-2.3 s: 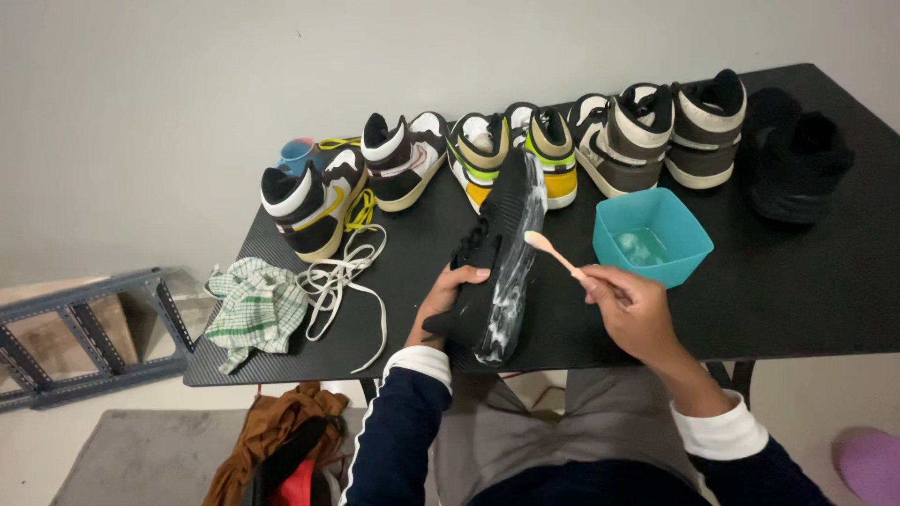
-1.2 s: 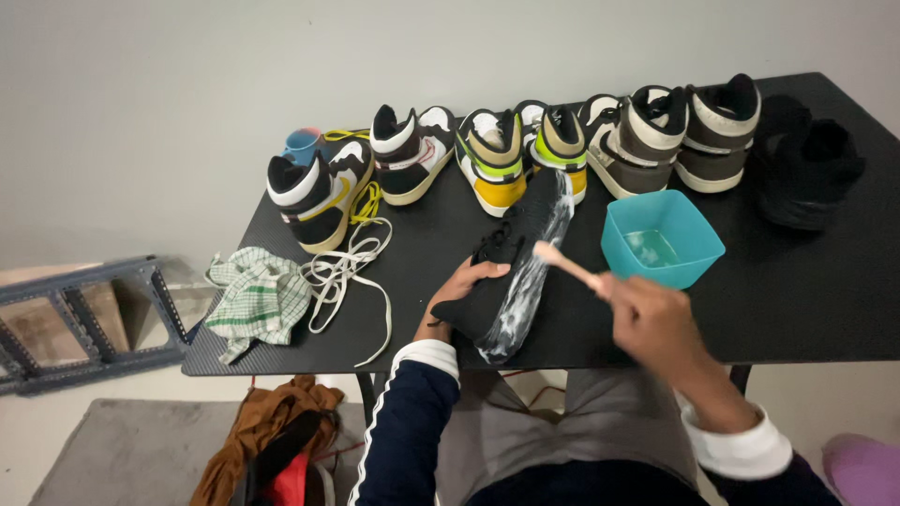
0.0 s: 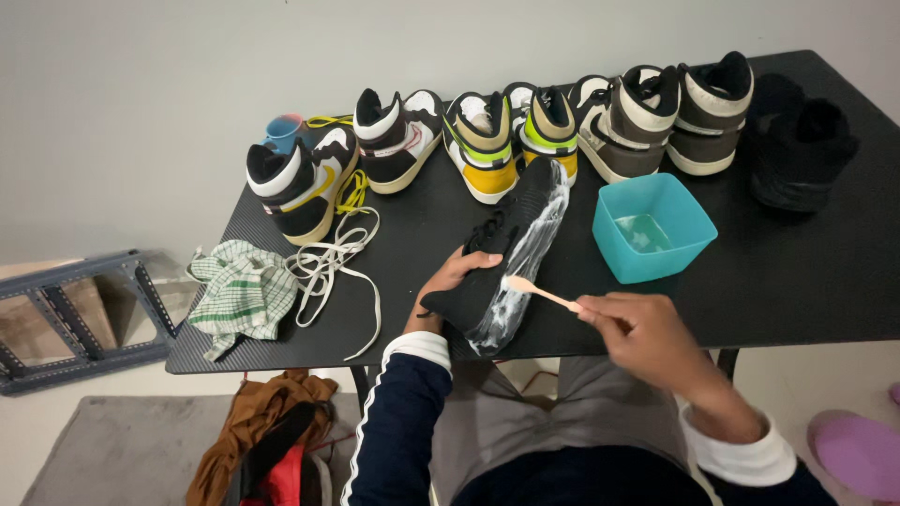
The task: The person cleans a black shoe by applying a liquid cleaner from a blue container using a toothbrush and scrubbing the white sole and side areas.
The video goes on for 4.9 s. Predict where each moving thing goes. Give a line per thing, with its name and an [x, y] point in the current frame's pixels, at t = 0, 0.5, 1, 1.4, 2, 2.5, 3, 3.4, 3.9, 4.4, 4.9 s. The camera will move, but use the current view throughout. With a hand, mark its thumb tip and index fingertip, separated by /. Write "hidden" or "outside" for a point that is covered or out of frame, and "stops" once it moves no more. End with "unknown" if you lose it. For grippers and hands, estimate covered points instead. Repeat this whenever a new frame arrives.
peach toothbrush: [565, 304] [568, 311] [559, 313] [579, 284] [583, 280] [578, 275] [559, 327] [600, 240] [559, 318] [541, 357] [610, 226]
left hand: [497, 261]/[515, 244] [485, 275]/[504, 256] [504, 269]/[506, 262] [501, 273]/[518, 252] [493, 264]/[515, 244] [498, 259]/[520, 246] [500, 279]/[511, 269] [501, 270]/[520, 254] [500, 291]/[508, 269] [504, 272]/[518, 255] [504, 262]/[520, 251]
right hand: [589, 318]/[576, 322] [591, 335]/[579, 333] [590, 339]/[568, 329] [607, 313]/[585, 301] [612, 303]/[600, 302] [608, 303]/[595, 299] [593, 349]/[570, 341] [623, 266]/[620, 267] [586, 339]/[570, 332] [584, 384]/[555, 360] [640, 253]/[629, 252]

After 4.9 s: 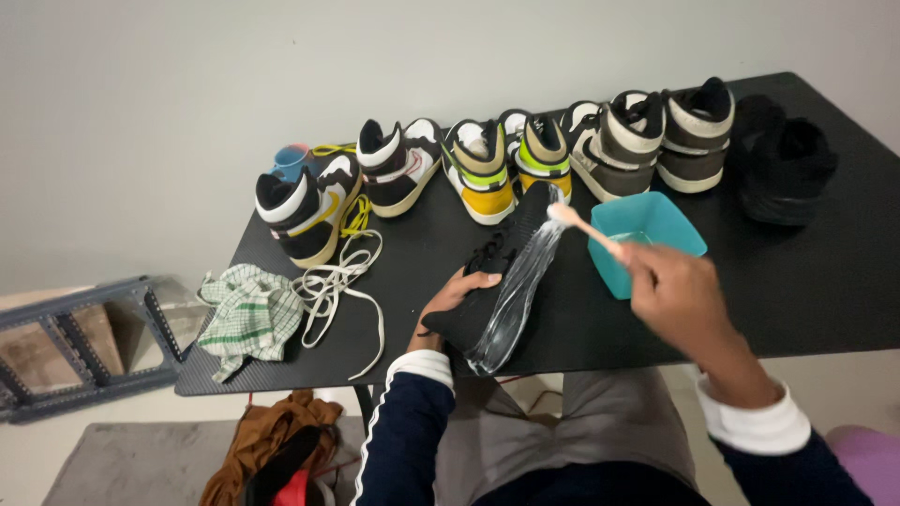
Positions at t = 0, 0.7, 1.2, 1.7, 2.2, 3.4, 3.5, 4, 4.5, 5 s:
peach toothbrush: [602, 239] [562, 334] [580, 301] [582, 287] [556, 355] [575, 303] [576, 296] [576, 298] [551, 337] [552, 367]
left hand: [502, 277]/[517, 266] [502, 284]/[514, 272] [502, 287]/[516, 277] [497, 285]/[514, 274] [494, 284]/[513, 269] [496, 273]/[515, 261] [496, 274]/[515, 263] [502, 286]/[513, 275] [498, 284]/[504, 274] [501, 299]/[510, 276]
right hand: [631, 265]/[621, 264] [584, 356]/[568, 343] [608, 333]/[592, 322] [609, 313]/[601, 311] [585, 364]/[567, 387] [599, 330]/[586, 323] [599, 323]/[588, 318] [605, 325]/[587, 319] [571, 364]/[570, 383] [552, 373]/[548, 396]

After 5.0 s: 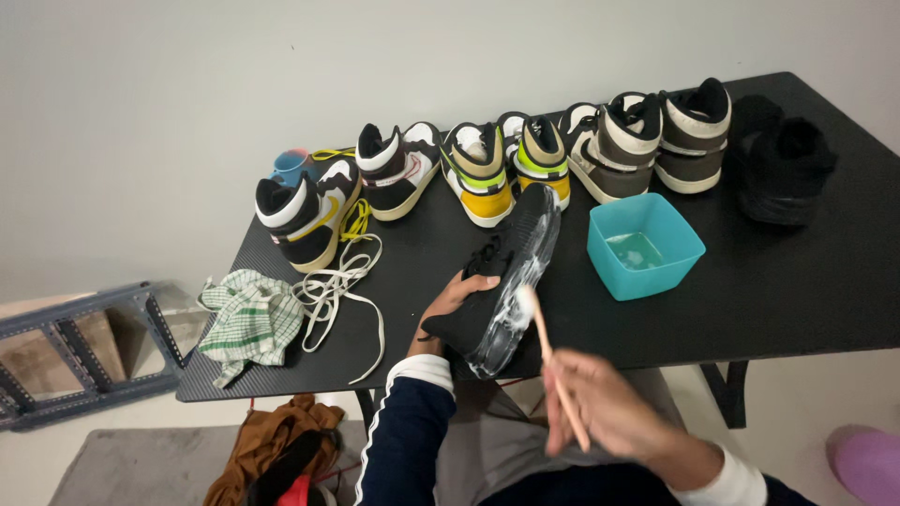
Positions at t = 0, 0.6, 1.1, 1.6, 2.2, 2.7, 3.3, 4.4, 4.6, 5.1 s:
peach toothbrush: [553, 367] [538, 398] [730, 226] [661, 235] [663, 253] [661, 243] [666, 245] [575, 303] [566, 330] [570, 295]
left hand: [502, 300]/[510, 276] [497, 303]/[508, 282] [509, 286]/[515, 276] [505, 287]/[532, 302] [514, 284]/[543, 302] [514, 285]/[543, 304] [505, 287]/[512, 275] [508, 283]/[519, 273] stops
right hand: [553, 373]/[549, 396] [538, 403]/[540, 430] [757, 247]/[755, 247] [691, 242]/[699, 253] [689, 251]/[702, 253] [694, 246]/[701, 252] [701, 254]/[705, 257] [594, 323]/[586, 317] [588, 346]/[575, 347] [593, 323]/[590, 333]

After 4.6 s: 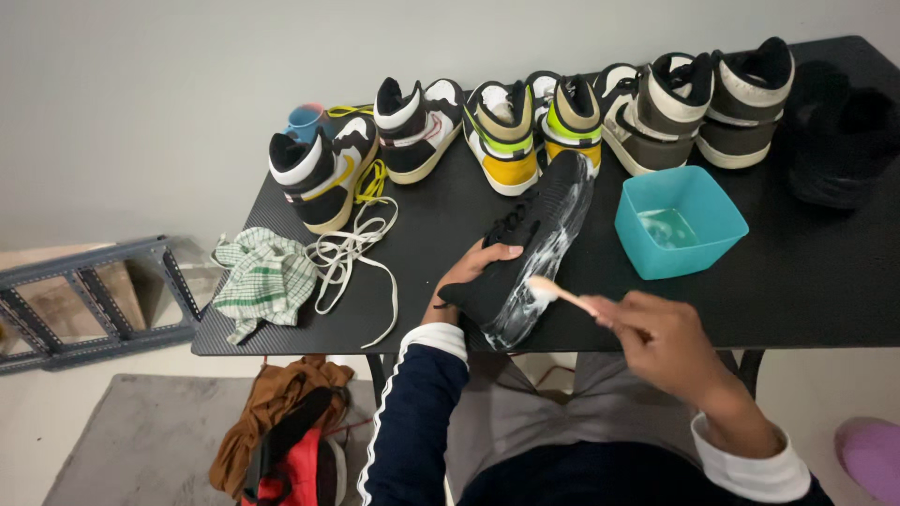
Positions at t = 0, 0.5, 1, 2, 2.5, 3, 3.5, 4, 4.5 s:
peach toothbrush: [584, 305] [591, 268] [596, 254] [579, 313] [579, 312] [570, 335] [548, 392] [593, 351] [567, 364]
left hand: [524, 250]/[536, 241] [521, 251]/[537, 239] [519, 247]/[538, 237] [516, 276]/[526, 253] [508, 258]/[521, 237] [522, 255]/[531, 234] [521, 256]/[525, 221] [525, 256]/[534, 224] [527, 256]/[539, 229]
right hand: [605, 323]/[592, 322] [613, 299]/[609, 309] [609, 279]/[602, 275] [603, 334]/[578, 316] [576, 319]/[564, 323] [564, 335]/[565, 350] [545, 396]/[549, 408] [593, 361]/[582, 374] [563, 365]/[559, 378]

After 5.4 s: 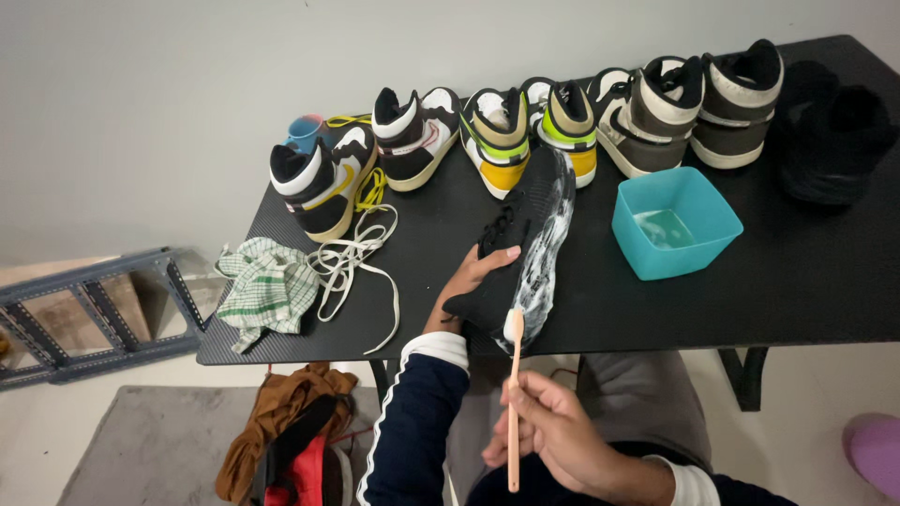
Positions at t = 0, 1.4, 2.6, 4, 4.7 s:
peach toothbrush: [515, 396] [541, 378] [592, 277] [605, 230] [582, 286]
right hand: [514, 398]/[508, 413] [538, 378]/[534, 394] [605, 292]/[602, 304] [620, 251]/[619, 270] [602, 314]/[596, 331]

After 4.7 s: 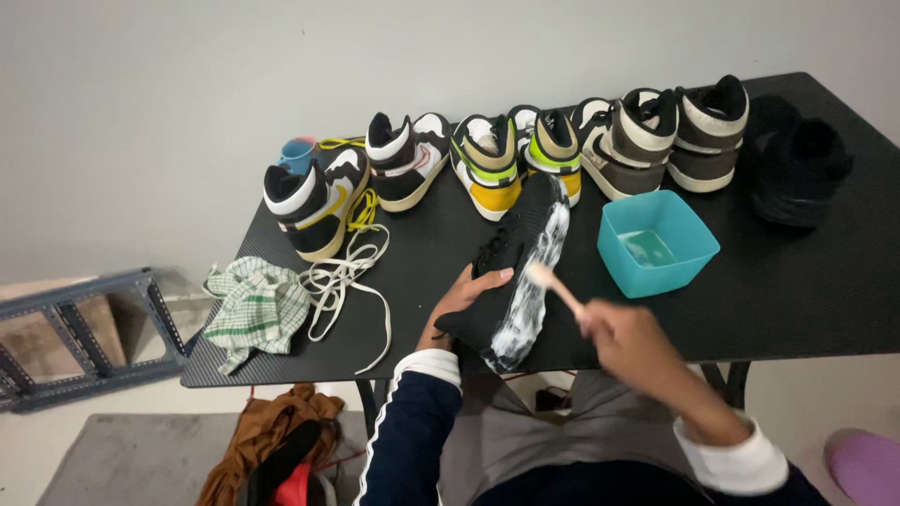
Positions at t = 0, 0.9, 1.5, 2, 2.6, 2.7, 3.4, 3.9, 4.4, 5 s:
peach toothbrush: [574, 305] [567, 359] [583, 240] [575, 328] [578, 378] [608, 357] [658, 231] [662, 225] [658, 232] [664, 233]
left hand: [511, 279]/[516, 248] [509, 273]/[511, 251] [517, 281]/[522, 271] [518, 283]/[515, 253] [518, 284]/[517, 259] [518, 282]/[519, 255] [508, 285]/[510, 274] [516, 283]/[512, 256] [505, 284]/[499, 256] [511, 283]/[511, 264]
right hand: [593, 332]/[588, 349] [581, 388]/[578, 392] [593, 259]/[593, 278] [584, 352]/[588, 371] [593, 404]/[586, 412] [634, 394]/[614, 386] [671, 241]/[687, 236] [685, 223]/[700, 235] [684, 226]/[694, 244] [686, 225]/[696, 246]

